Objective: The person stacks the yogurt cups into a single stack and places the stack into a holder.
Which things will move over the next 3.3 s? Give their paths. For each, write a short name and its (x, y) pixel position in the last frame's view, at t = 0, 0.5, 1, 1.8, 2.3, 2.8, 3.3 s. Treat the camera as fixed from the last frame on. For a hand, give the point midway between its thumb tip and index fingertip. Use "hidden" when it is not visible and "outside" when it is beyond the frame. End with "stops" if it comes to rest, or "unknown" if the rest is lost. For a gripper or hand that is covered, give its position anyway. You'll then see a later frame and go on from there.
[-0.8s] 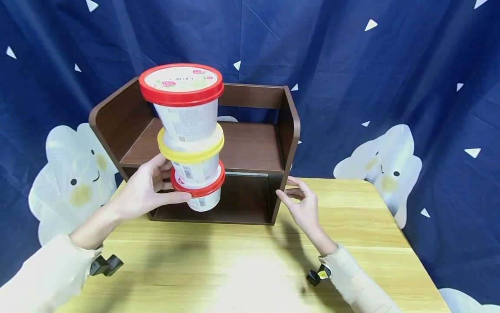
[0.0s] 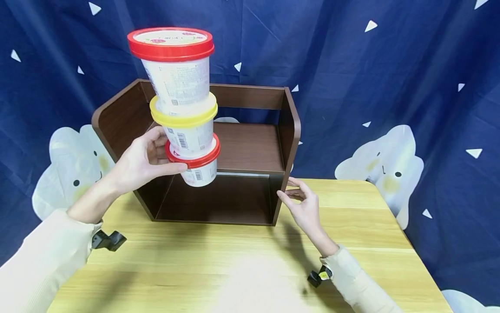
stack of three yogurt cups: (184, 113) (186, 109) (191, 104) (195, 98) stops
left hand: (182, 151) (183, 145) (186, 139) (191, 131) (192, 128) (188, 128) (177, 141)

